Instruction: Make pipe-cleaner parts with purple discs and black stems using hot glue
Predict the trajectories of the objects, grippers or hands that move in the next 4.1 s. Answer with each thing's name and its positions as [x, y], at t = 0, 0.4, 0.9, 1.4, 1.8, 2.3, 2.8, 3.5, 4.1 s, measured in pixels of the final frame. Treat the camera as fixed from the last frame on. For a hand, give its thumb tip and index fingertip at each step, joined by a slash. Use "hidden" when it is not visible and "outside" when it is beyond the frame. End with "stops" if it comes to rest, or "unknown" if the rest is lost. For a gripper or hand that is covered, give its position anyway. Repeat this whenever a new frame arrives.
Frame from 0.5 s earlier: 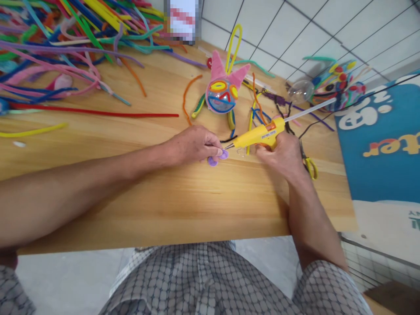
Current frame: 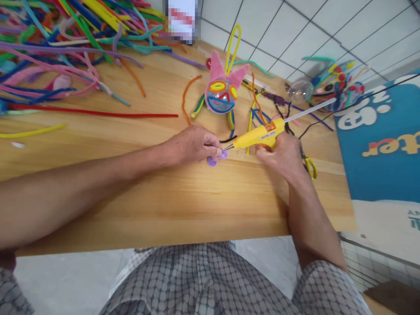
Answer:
yellow hot glue gun: [264, 134] [264, 135] [266, 134] [266, 134] [273, 132] [353, 134] [352, 134] [346, 135] [346, 135]
right hand: [259, 146]/[262, 146] [259, 146]/[262, 145] [259, 145]/[262, 144] [258, 145]/[262, 145] [264, 143]/[267, 139] [337, 136]/[336, 134] unknown

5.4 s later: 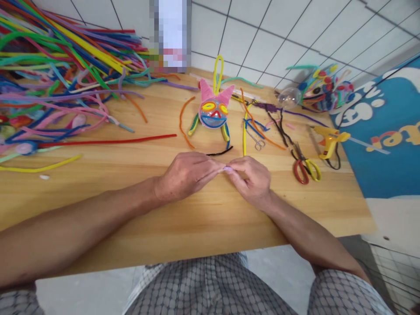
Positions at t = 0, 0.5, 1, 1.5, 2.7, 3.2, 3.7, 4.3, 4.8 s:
right hand: [227, 170]/[223, 171] [226, 169]/[223, 171] [224, 167]/[225, 170] [222, 166]/[224, 171] [226, 162]/[227, 159] [224, 165]/[225, 160] [223, 165]/[224, 161] [221, 167]/[222, 163] [222, 166]/[228, 168]

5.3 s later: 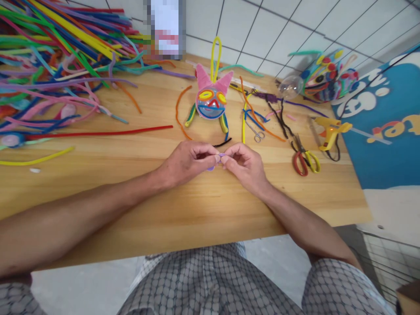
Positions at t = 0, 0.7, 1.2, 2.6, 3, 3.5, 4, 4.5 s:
purple pipe-cleaner disc: [221, 156] [224, 156] [245, 201] [229, 163] [225, 159] [224, 159] [226, 164] [226, 165]
left hand: [220, 159]/[219, 165] [220, 160]/[222, 164] [227, 199]/[240, 196] [223, 167]/[228, 172] [222, 164]/[221, 170] [222, 164]/[223, 169] [227, 166]/[222, 173] [227, 166]/[221, 173]
right hand: [219, 158]/[225, 161] [223, 160]/[226, 162] [237, 199]/[238, 203] [227, 166]/[231, 168] [223, 164]/[226, 156] [224, 163]/[227, 155] [242, 152]/[250, 152] [246, 151]/[253, 150]

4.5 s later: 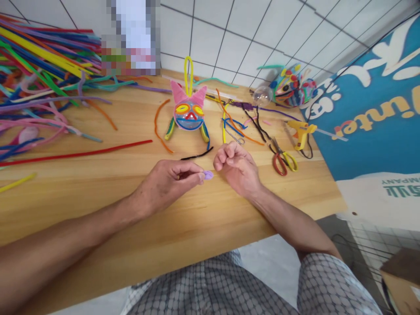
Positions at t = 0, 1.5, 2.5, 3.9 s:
right hand: [224, 160]/[231, 159] [205, 173]/[205, 168] [206, 172]/[210, 170] [207, 175]/[205, 168]

